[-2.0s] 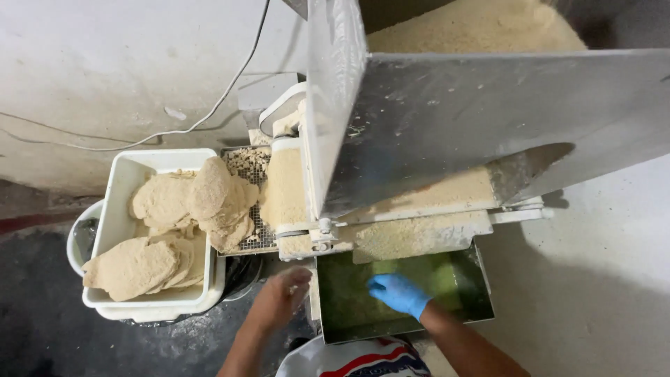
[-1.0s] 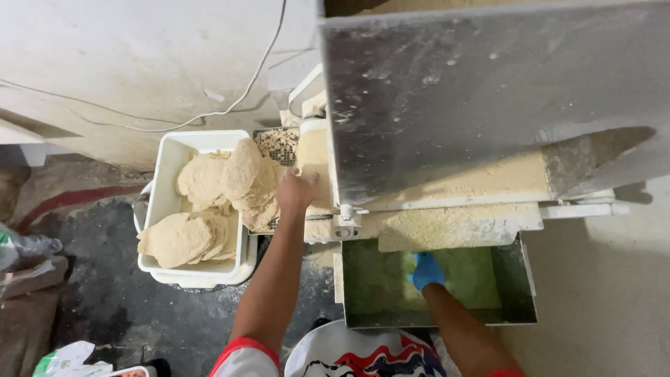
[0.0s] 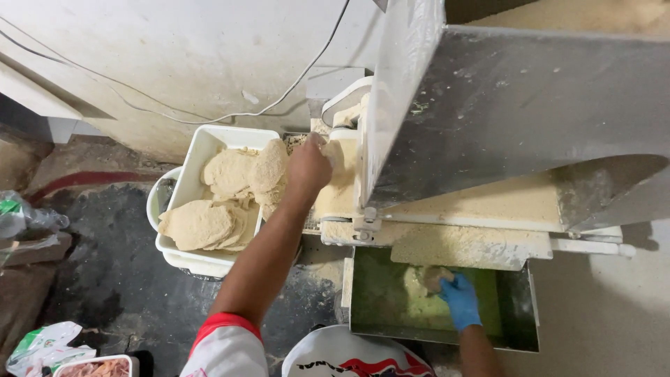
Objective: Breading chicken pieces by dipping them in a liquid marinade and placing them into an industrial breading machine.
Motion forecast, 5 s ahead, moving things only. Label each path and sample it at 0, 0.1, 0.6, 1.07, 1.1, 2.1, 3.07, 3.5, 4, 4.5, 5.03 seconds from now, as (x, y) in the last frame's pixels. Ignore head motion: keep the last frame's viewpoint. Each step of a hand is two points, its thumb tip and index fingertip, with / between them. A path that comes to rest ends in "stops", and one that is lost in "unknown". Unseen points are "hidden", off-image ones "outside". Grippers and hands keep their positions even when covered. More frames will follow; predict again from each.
breaded chicken cutlet: (333, 159) (328, 149) (275, 158) (255, 160) stops
breaded chicken cutlet: hidden hidden hidden (335, 172) (335, 172) (326, 140) (326, 254) (462, 211) (440, 174) stops
chicken fillet: (432, 279) (439, 279) (425, 297) (476, 281) (472, 279) (466, 279) (442, 281) (450, 301) (458, 300) (475, 279) (488, 278)
left hand: (319, 161)/(321, 143) (309, 153)/(317, 135) (264, 147)/(271, 146) (335, 160)/(324, 167) (332, 163)/(322, 170) (309, 127)/(309, 115) (309, 235)/(304, 223) (453, 201)/(453, 182) (398, 175)/(401, 159) (410, 213)/(398, 193) (389, 273)/(394, 259)
right hand: (441, 280)/(444, 274) (455, 281)/(459, 274) (435, 295)/(430, 287) (474, 292)/(470, 292) (464, 293)/(462, 294) (475, 287)/(473, 291) (450, 278)/(451, 270) (459, 302)/(451, 296) (466, 301)/(461, 297) (486, 283)/(483, 278) (499, 274)/(492, 266)

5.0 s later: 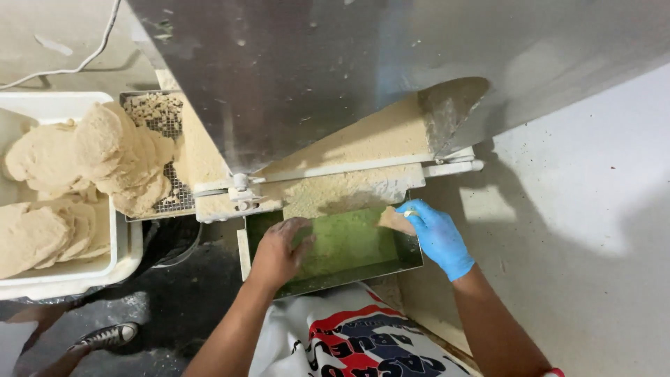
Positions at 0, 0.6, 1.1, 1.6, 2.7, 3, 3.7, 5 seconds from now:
breaded chicken cutlet: (340, 124) (340, 124) (340, 124) (201, 134) (189, 109) (162, 101) (100, 139) (98, 147)
chicken fillet: (396, 220) (379, 154) hidden hidden hidden hidden hidden (181, 141)
chicken fillet: hidden hidden hidden (334, 241) (320, 240) hidden hidden (337, 246)
left hand: (305, 239)/(307, 223) (260, 228)/(259, 216) (204, 156)/(184, 148) (201, 136)/(199, 134) (160, 98)/(169, 87) (110, 75)/(135, 71) (80, 138)/(92, 141) (177, 133)/(171, 127)
right hand: (405, 214)/(398, 208) (412, 143)/(404, 140) (324, 230)/(323, 219) (332, 263)/(335, 239) (317, 259)/(312, 241) (317, 255)/(308, 241) (318, 249)/(314, 238) (339, 239)/(344, 225)

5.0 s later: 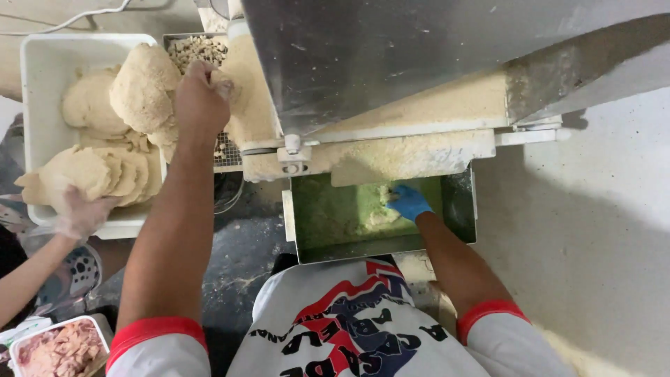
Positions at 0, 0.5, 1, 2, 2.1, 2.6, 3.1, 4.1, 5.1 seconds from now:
chicken fillet: (227, 92) (217, 81) (206, 77) (222, 151) (243, 174) (400, 191) (401, 86) hidden (257, 101)
chicken fillet: (382, 213) (395, 208) (378, 198) (381, 198) (370, 202) (401, 187) (384, 195) (409, 202) (404, 199)
left hand: (223, 83)/(217, 76) (202, 73)/(203, 59) (193, 66)/(188, 57) (184, 151)/(168, 135) (202, 176)/(191, 159) (368, 180)/(368, 158) (347, 99)/(356, 84) (298, 214)/(293, 203) (266, 104)/(246, 89)
right hand: (385, 206)/(391, 190) (406, 204)/(411, 194) (374, 203)/(386, 192) (386, 199)/(380, 197) (372, 202)/(369, 196) (407, 191)/(407, 179) (378, 202)/(385, 188) (415, 206)/(415, 196) (421, 196)/(428, 190)

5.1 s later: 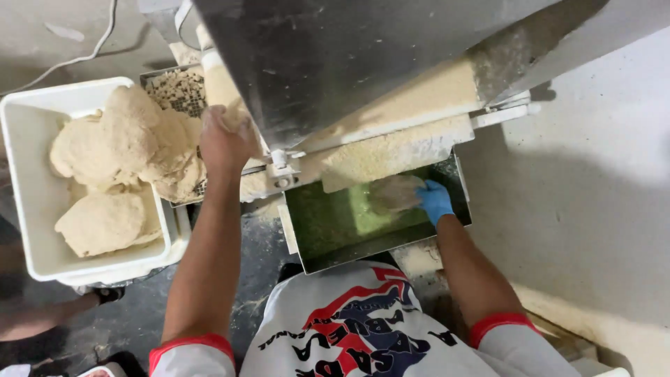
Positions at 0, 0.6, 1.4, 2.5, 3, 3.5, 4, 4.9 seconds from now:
chicken fillet: (237, 120) (232, 136) (227, 104) (75, 71) (130, 132) (123, 117) stops
chicken fillet: (396, 194) (399, 189) (438, 188) (408, 220) (417, 163) (409, 104) hidden hidden
left hand: (247, 122)/(225, 111) (229, 122)/(216, 120) (217, 93)/(205, 77) (38, 46)/(53, 40) (146, 157)/(125, 128) (158, 135)/(117, 111) (148, 137)/(99, 110) (142, 140)/(89, 117)
right hand: (412, 188)/(418, 181) (414, 193)/(417, 183) (462, 183)/(458, 171) (427, 202)/(413, 197) (465, 146)/(452, 131) (354, 139)/(349, 121) (347, 245)/(345, 227) (310, 201)/(312, 196)

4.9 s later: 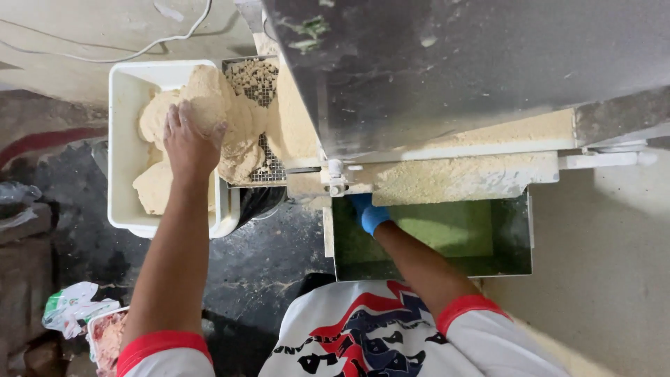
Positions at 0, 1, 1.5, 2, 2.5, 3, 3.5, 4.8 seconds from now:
chicken fillet: hidden hidden (311, 121) (300, 114) (295, 103) (272, 108) (269, 188) (426, 99)
chicken fillet: hidden (421, 216) (429, 219) (438, 211) (436, 210) (440, 201) (453, 229) (455, 233)
left hand: (224, 129)/(185, 102) (240, 124)/(199, 101) (315, 113)/(293, 106) (295, 106)/(285, 97) (272, 89)/(268, 62) (239, 61)/(226, 30) (218, 171)/(208, 154) (387, 158)/(393, 133)
right hand: (362, 208)/(365, 203) (427, 206)/(427, 203) (435, 211)/(437, 205) (449, 215)/(444, 208) (448, 206)/(437, 195) (448, 199)/(436, 194) (467, 228)/(451, 220) (463, 235)/(449, 226)

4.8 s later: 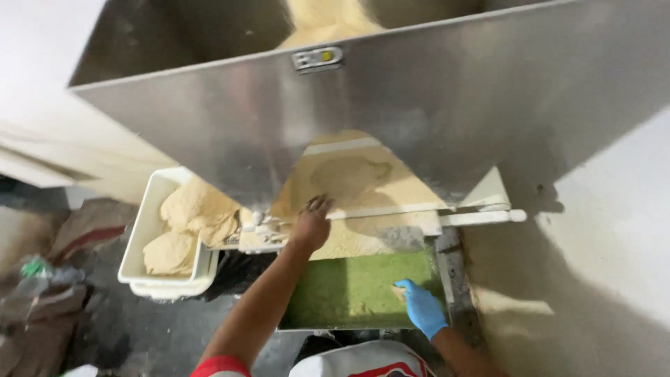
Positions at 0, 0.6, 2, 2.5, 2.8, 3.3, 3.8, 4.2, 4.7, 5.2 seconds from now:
chicken fillet: (350, 176) hidden hidden (273, 193) (258, 189) (249, 179) (232, 162) (193, 139) (207, 183) (212, 185)
chicken fillet: (400, 292) (402, 281) (388, 208) hidden hidden hidden hidden hidden hidden hidden
left hand: (324, 219)/(329, 201) (208, 213)/(199, 208) (225, 190)/(210, 177) (268, 186)/(265, 184) (248, 180)/(246, 177) (231, 164)/(235, 164) (210, 143)/(215, 145) (160, 123)/(170, 120) (193, 191)/(197, 190) (219, 187)/(199, 173)
right hand: (406, 293)/(396, 286) (416, 278)/(407, 265) (414, 196)/(407, 180) (345, 257)/(347, 248) (392, 305)/(409, 288) (384, 311)/(395, 296) (385, 312)/(387, 298) (381, 304)/(389, 303) (385, 322)/(394, 317) (380, 313)/(389, 302)

